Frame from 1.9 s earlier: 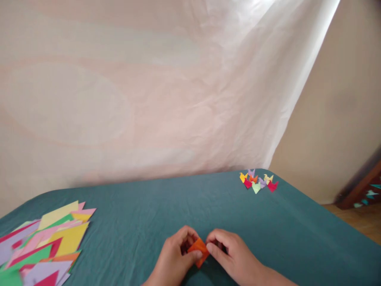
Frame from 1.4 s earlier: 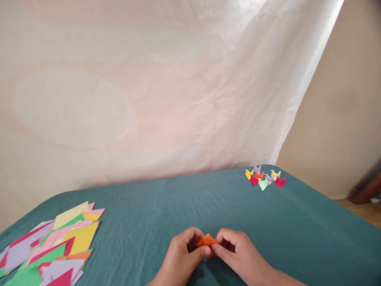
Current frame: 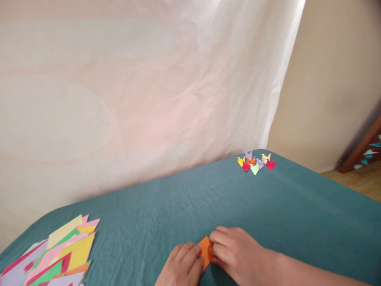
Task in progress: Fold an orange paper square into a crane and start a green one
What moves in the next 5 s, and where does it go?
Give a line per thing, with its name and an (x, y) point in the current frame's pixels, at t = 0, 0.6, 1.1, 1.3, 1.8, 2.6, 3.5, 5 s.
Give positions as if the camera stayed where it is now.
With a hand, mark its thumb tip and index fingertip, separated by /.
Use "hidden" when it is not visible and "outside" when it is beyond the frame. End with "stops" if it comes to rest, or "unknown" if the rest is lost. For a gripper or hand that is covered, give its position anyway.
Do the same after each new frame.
left hand: (203, 263)/(205, 262) (201, 258)/(206, 262) (198, 258)/(200, 258) (198, 258)/(201, 257) (198, 257)/(199, 257) (197, 252)/(199, 258) (197, 252)/(199, 258) (196, 280)/(206, 258)
right hand: (214, 257)/(218, 262) (212, 254)/(215, 261) (213, 258)/(214, 256) (212, 256)/(213, 256) (212, 252)/(214, 256) (214, 249)/(215, 254) (215, 248)/(217, 254) (233, 276)/(210, 257)

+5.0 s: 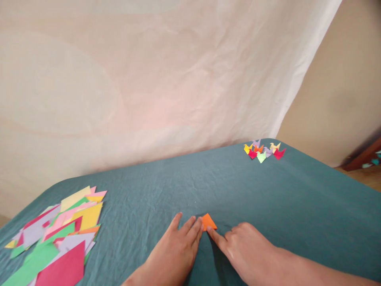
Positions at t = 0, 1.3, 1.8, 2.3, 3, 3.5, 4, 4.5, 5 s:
left hand: (196, 248)/(206, 231) (195, 231)/(208, 222) (199, 234)/(204, 238) (204, 243)/(204, 244) (204, 237)/(206, 239) (204, 237)/(207, 239) (201, 239)/(212, 244) (204, 248)/(218, 241) (206, 249)/(219, 243)
right hand: (231, 248)/(209, 231) (214, 227)/(203, 225) (211, 234)/(216, 239) (210, 230)/(212, 233) (211, 226)/(214, 231) (212, 226)/(213, 230) (212, 227)/(214, 230) (212, 227)/(213, 230) (217, 231)/(216, 239)

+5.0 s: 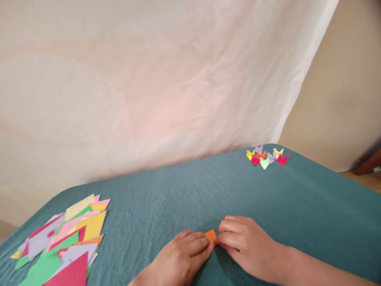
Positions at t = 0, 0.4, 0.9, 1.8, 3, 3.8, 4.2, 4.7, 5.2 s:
orange folded origami paper: (210, 238) (211, 236) (211, 240) (210, 243) (210, 241) (211, 241) (210, 237) (209, 245) (210, 252)
left hand: (211, 262)/(224, 256) (207, 264)/(225, 253) (210, 250)/(220, 257) (209, 250)/(214, 250) (206, 249)/(213, 249) (209, 255)/(216, 249) (206, 253)/(214, 249) (195, 282)/(213, 276) (175, 226)/(184, 227)
right hand: (222, 242)/(221, 250) (224, 248)/(222, 253) (217, 241)/(221, 248) (216, 238)/(219, 244) (215, 262)/(210, 262) (233, 252)/(224, 248) (228, 251)/(211, 238) (237, 248)/(216, 233) (222, 248)/(204, 255)

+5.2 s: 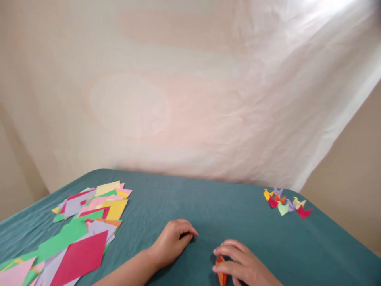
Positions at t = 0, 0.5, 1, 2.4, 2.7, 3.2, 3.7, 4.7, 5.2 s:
orange folded origami paper: (221, 272) (221, 265) (218, 211) (215, 208) (212, 211) (211, 211) (213, 209) (208, 207) (207, 208)
left hand: (192, 234)/(200, 238) (190, 234)/(201, 240) (210, 213)/(211, 210) (209, 211)/(206, 206) (209, 212)/(209, 210) (208, 212)/(209, 211) (205, 212)/(207, 211) (207, 209)/(208, 212) (208, 208)/(209, 211)
right hand: (233, 273)/(216, 272) (223, 273)/(214, 264) (220, 212)/(218, 211) (218, 201)/(216, 207) (214, 204)/(214, 208) (214, 205)/(213, 207) (210, 210)/(209, 212) stops

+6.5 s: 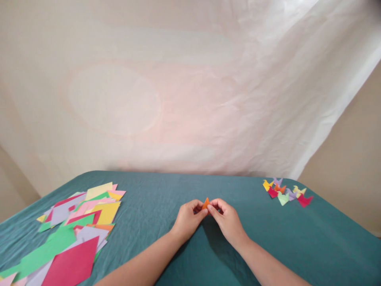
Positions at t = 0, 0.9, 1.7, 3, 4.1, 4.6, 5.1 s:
orange folded origami paper: (205, 205) (209, 212) (210, 205) (200, 205) (205, 207) stops
left hand: (206, 209)/(207, 212) (208, 215)/(207, 222) (208, 211)/(207, 214) (201, 199)/(201, 201) (205, 208)/(202, 203) stops

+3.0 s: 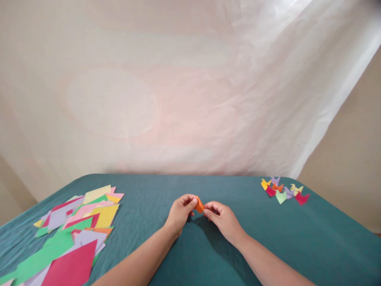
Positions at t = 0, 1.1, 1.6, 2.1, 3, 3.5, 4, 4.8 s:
left hand: (199, 199)/(199, 202) (203, 209)/(201, 204) (205, 209)/(204, 207) (205, 207)/(202, 205) (205, 209)/(203, 205) (207, 209)/(206, 206) (207, 209)/(207, 209) (202, 203)/(204, 207)
right hand: (205, 210)/(204, 213) (207, 209)/(206, 206) (206, 210)/(207, 205) (206, 207)/(204, 206) (207, 206)/(209, 201) (207, 208)/(208, 205) (210, 204)/(209, 202) (208, 206)/(205, 215)

